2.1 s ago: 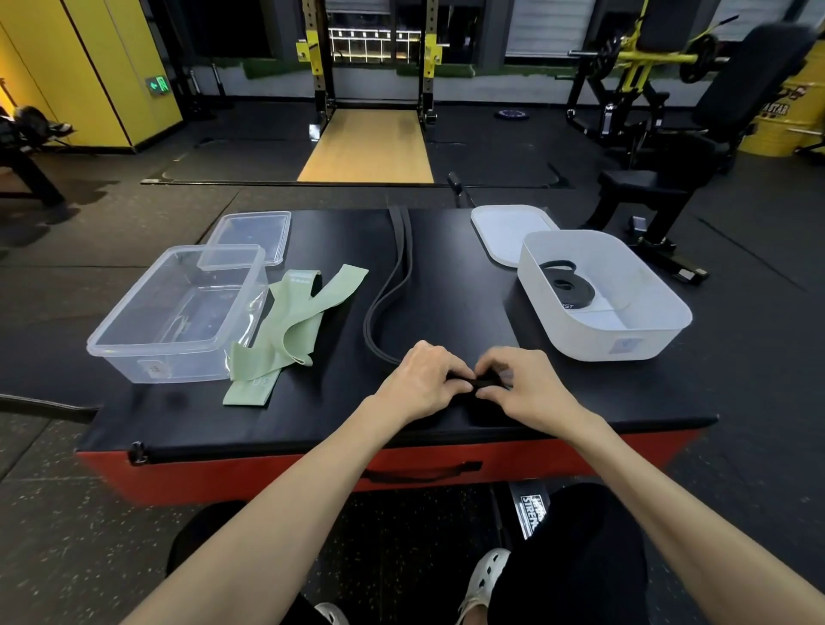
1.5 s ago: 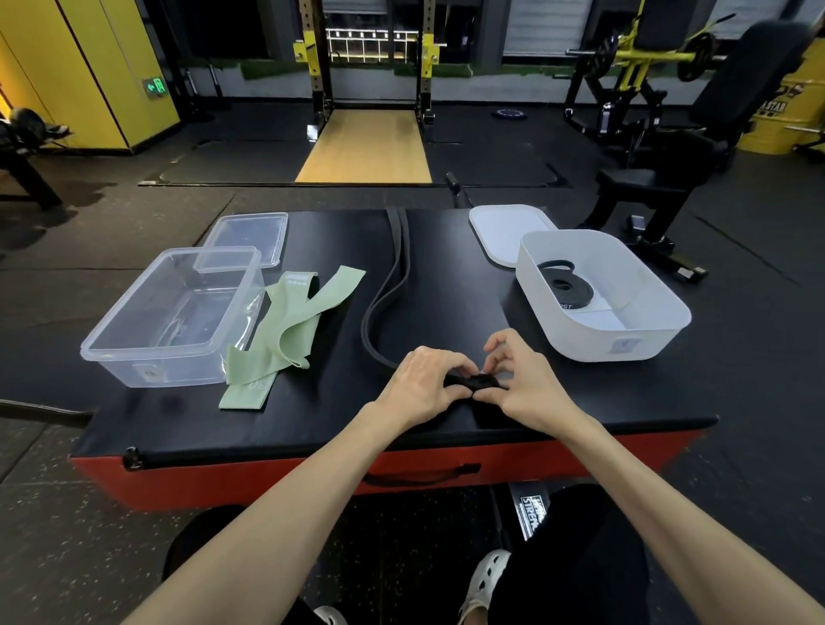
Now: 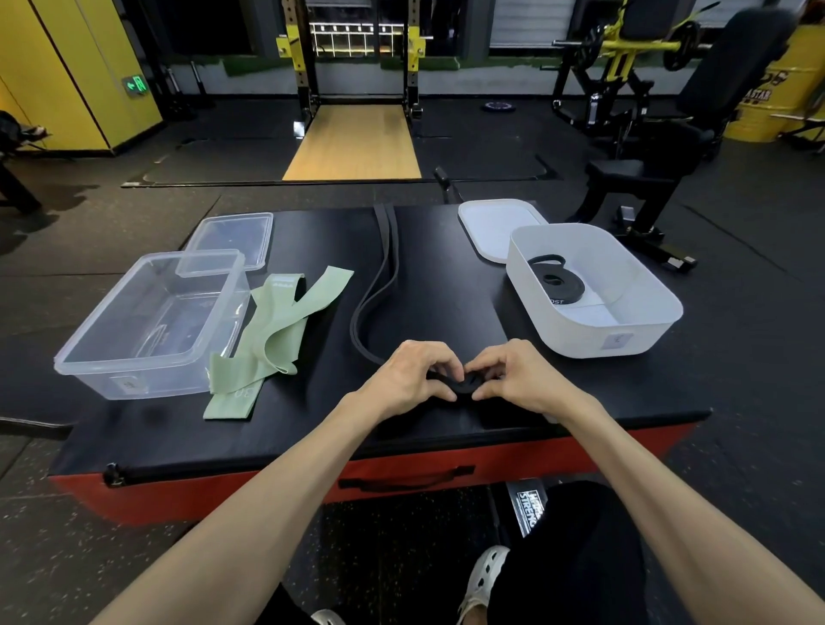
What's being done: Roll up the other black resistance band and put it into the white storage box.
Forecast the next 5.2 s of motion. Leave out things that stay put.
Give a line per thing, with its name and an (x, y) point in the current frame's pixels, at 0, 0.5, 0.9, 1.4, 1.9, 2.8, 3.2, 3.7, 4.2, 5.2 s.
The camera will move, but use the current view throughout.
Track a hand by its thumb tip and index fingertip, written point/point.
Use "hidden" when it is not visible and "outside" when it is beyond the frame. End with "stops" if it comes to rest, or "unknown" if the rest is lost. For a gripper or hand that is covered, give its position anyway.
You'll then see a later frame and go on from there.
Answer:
black resistance band: (357, 314) (357, 313) (357, 314) (357, 313) (356, 313) (390, 294) (438, 293) (436, 295) (428, 298) (430, 299)
left hand: (457, 398)/(459, 379) (455, 399)/(452, 382) (454, 400)/(473, 369) (456, 397)/(457, 367) (453, 401)/(447, 372) (454, 399)/(454, 368) (451, 390)/(447, 362) (413, 375)/(406, 346) (419, 362)/(405, 337) (417, 361)/(424, 340)
right hand: (473, 401)/(460, 373) (476, 394)/(474, 357) (476, 389)/(483, 348) (470, 389)/(461, 376) (466, 374)/(453, 366) (408, 337)/(395, 334) (457, 334)/(446, 328) (451, 334)/(441, 328) (426, 351)/(443, 350) (408, 349)/(418, 363)

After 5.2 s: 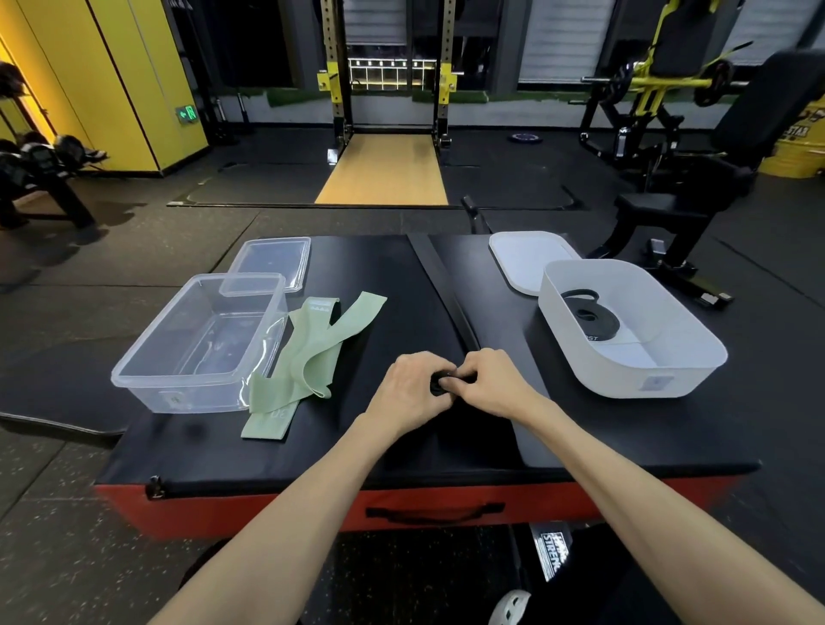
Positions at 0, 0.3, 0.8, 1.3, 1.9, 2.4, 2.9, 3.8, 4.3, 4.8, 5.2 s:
left hand: (449, 391)/(456, 371) (451, 392)/(446, 373) (454, 383)/(438, 361) (438, 398)/(439, 376) (446, 395)/(442, 370) (448, 387)/(438, 357) (444, 406)/(441, 362) (447, 388)/(435, 351) (447, 389)/(425, 379) (439, 406)/(445, 347) (443, 403)/(454, 361)
right hand: (440, 379)/(449, 393) (455, 379)/(442, 377) (460, 389)/(449, 374) (449, 400)/(444, 383) (473, 390)/(466, 378) (460, 407)/(470, 400) (460, 406)/(449, 380) (470, 404)/(467, 385) (475, 422)/(462, 377) (470, 413)/(452, 379) (471, 397)/(467, 378)

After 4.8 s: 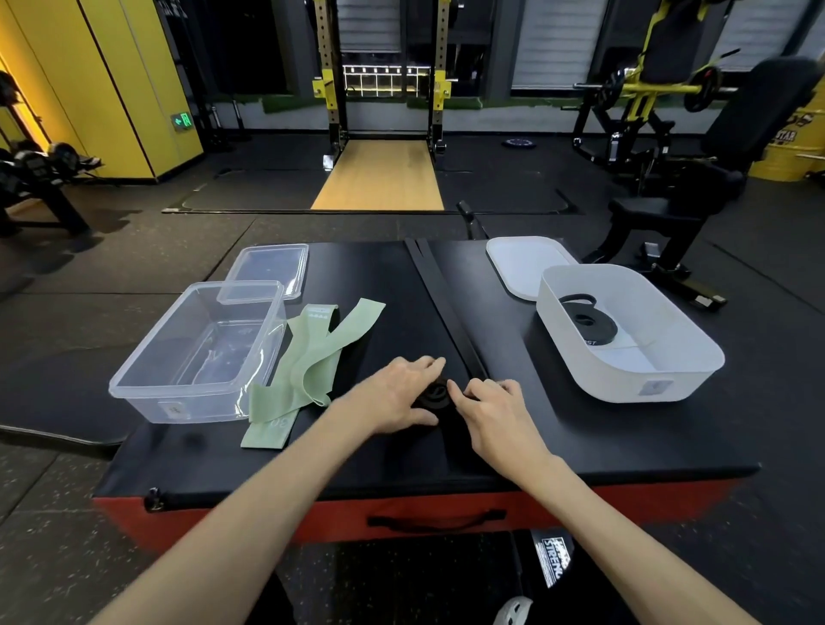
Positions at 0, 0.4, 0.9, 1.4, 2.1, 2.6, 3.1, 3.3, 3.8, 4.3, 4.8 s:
left hand: (440, 413)/(445, 353) (444, 410)/(454, 368) (450, 413)/(440, 387) (441, 401)/(446, 371) (443, 398)/(451, 362) (445, 391)/(446, 352) (444, 413)/(429, 382) (444, 419)/(417, 387) (446, 410)/(427, 387) (443, 404)/(456, 364) (449, 405)/(433, 386)
right hand: (471, 419)/(453, 385) (472, 403)/(467, 384) (478, 415)/(462, 382) (453, 414)/(456, 388) (481, 404)/(471, 388) (468, 412)/(460, 380) (471, 407)/(470, 400) (481, 411)/(467, 387) (467, 408)/(460, 387) (470, 410)/(459, 386) (478, 414)/(475, 392)

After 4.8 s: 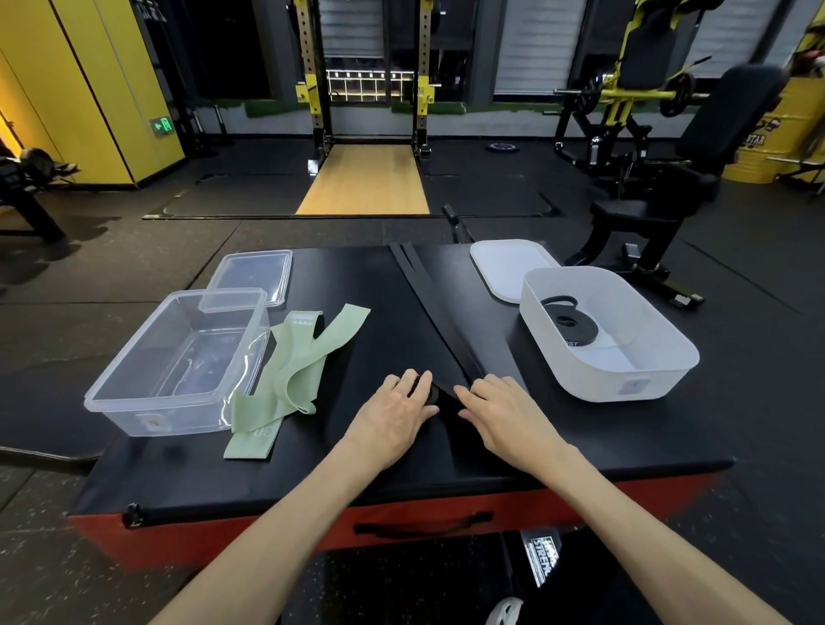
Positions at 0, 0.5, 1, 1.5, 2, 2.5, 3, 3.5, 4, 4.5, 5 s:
left hand: (434, 409)/(419, 390) (437, 400)/(421, 362) (429, 410)/(435, 367) (435, 413)/(436, 371) (443, 403)/(430, 362) (437, 419)/(432, 367) (426, 417)/(442, 374) (441, 416)/(424, 379) (444, 428)/(440, 375) (432, 420)/(446, 380) (445, 424)/(439, 373)
right hand: (463, 417)/(460, 396) (463, 419)/(446, 387) (451, 415)/(441, 390) (483, 417)/(460, 385) (466, 423)/(455, 396) (460, 425)/(447, 394) (475, 423)/(455, 389) (459, 427)/(458, 401) (460, 430)/(445, 398) (479, 421)/(460, 395) (465, 435)/(462, 417)

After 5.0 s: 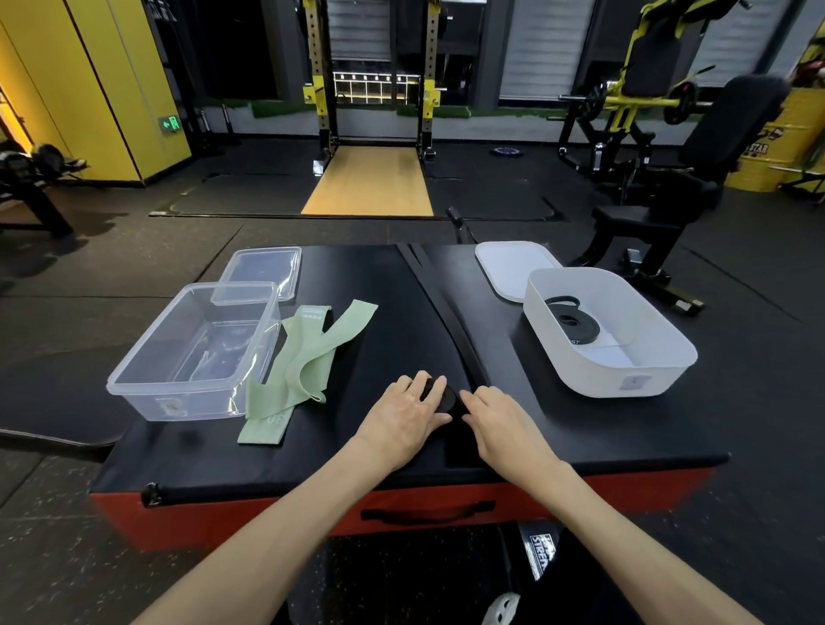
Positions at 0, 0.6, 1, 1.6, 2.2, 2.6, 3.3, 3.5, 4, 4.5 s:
left hand: (450, 415)/(445, 367) (442, 417)/(454, 371) (445, 417)/(451, 368) (452, 406)/(434, 356) (449, 415)/(434, 364) (444, 412)/(455, 369) (443, 409)/(438, 367) (452, 413)/(440, 371) (428, 416)/(449, 369) (438, 408)/(443, 360)
right hand: (469, 427)/(467, 409) (480, 427)/(455, 392) (482, 418)/(478, 404) (475, 418)/(470, 399) (471, 424)/(457, 385) (482, 414)/(469, 386) (478, 422)/(459, 382) (477, 420)/(448, 382) (474, 415)/(452, 386) (473, 401)/(473, 397)

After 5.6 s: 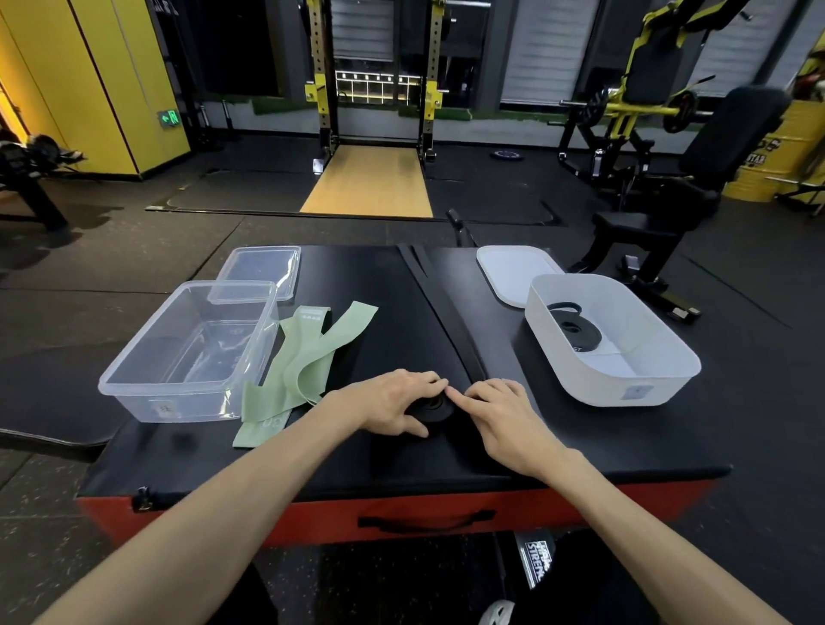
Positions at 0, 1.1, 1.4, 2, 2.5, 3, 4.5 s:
left hand: (429, 429)/(446, 375) (445, 410)/(425, 358) (446, 410)/(422, 362) (431, 426)/(444, 376) (439, 420)/(440, 371) (443, 414)/(429, 366) (429, 423)/(446, 374)
right hand: (475, 415)/(447, 388) (475, 431)/(455, 386) (454, 430)/(450, 388) (477, 426)/(443, 387) (471, 413)/(473, 402) (458, 419)/(474, 417) (466, 417)/(450, 384)

